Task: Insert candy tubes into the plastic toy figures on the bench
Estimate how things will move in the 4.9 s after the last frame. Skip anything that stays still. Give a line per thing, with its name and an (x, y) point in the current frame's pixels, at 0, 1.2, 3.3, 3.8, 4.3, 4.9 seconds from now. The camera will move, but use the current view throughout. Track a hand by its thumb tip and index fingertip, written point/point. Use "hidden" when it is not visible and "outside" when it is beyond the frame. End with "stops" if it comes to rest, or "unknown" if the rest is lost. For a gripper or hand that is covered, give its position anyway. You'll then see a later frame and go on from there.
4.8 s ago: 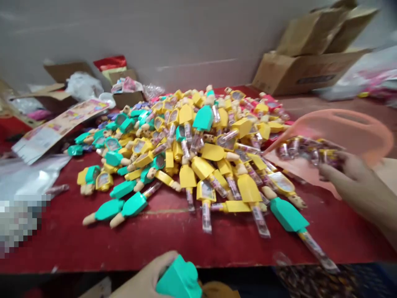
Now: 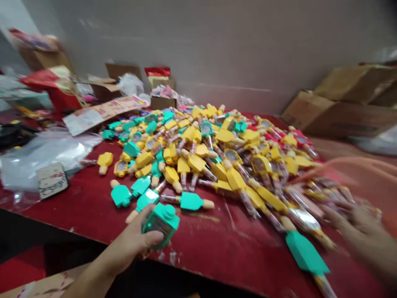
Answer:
teal toy figure: (161, 225) outside (225, 143) stops
teal toy figure: (141, 185) (141, 185) hidden (162, 292) outside outside
clear candy tube with yellow cap: hidden outside (208, 150) stops
clear candy tube with yellow cap: hidden hidden hidden hidden (281, 268) outside
left hand: (163, 229)/(163, 214) outside unknown
right hand: (309, 208)/(303, 208) outside (343, 211)/(348, 216) (316, 200)/(327, 209) (271, 281)/(256, 268) outside

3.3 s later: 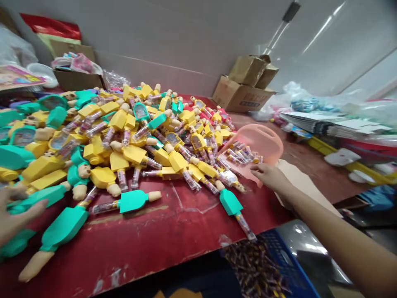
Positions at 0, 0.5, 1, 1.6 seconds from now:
clear candy tube with yellow cap: hidden hidden (209, 234) outside
right hand: (245, 166)/(247, 168) (232, 162)/(238, 167) (201, 252)/(193, 243) outside

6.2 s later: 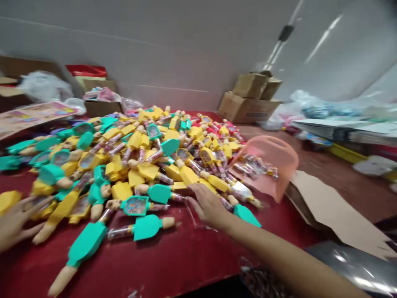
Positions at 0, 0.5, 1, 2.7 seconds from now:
yellow toy figure: (9, 203) (58, 243) outside outside
clear candy tube with yellow cap: hidden hidden (223, 238) outside
right hand: (189, 193)/(187, 187) (241, 168)/(244, 168) (215, 243)/(214, 240) outside

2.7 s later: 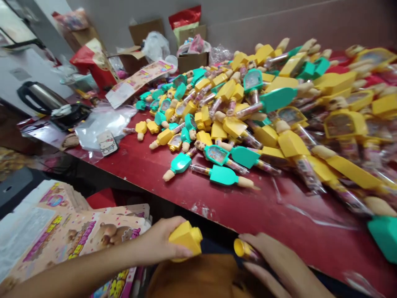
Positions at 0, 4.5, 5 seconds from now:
yellow toy figure: (185, 239) (285, 188) (285, 188)
yellow toy figure: hidden (191, 239) (228, 250)
clear candy tube with yellow cap: (248, 251) (308, 223) (308, 223)
clear candy tube with yellow cap: hidden (268, 237) (278, 261)
left hand: (192, 261)/(191, 242) (202, 237)/(188, 222) (241, 281)/(233, 248)
right hand: (252, 263)/(239, 242) (260, 240)/(259, 221) (286, 269)/(263, 246)

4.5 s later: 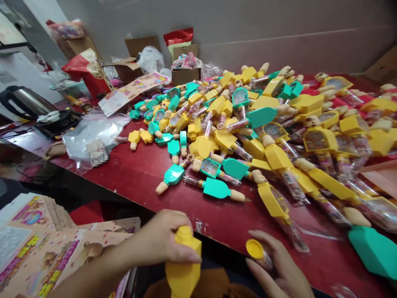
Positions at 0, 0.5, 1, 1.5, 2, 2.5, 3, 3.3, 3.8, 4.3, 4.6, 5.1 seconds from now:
yellow toy figure: (184, 263) (221, 272) outside outside outside outside outside outside outside outside outside outside
clear candy tube with yellow cap: (260, 254) (270, 284) outside outside outside outside outside outside outside outside outside outside
left hand: (194, 261)/(181, 243) outside/(226, 269) outside outside outside outside outside outside outside/(219, 293) outside outside outside
right hand: (253, 258)/(250, 238) (277, 292)/(255, 266) outside outside outside outside outside outside outside/(246, 297) outside outside outside

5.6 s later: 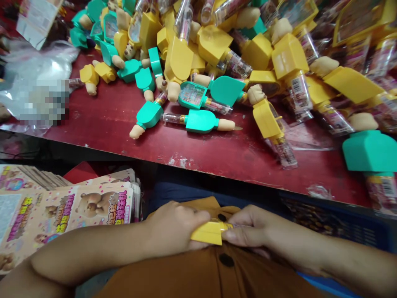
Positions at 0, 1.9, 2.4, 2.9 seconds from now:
yellow toy figure: (89, 74) (89, 74) (131, 116) (187, 170)
left hand: (207, 244)/(203, 227) (88, 65)/(75, 54) unknown

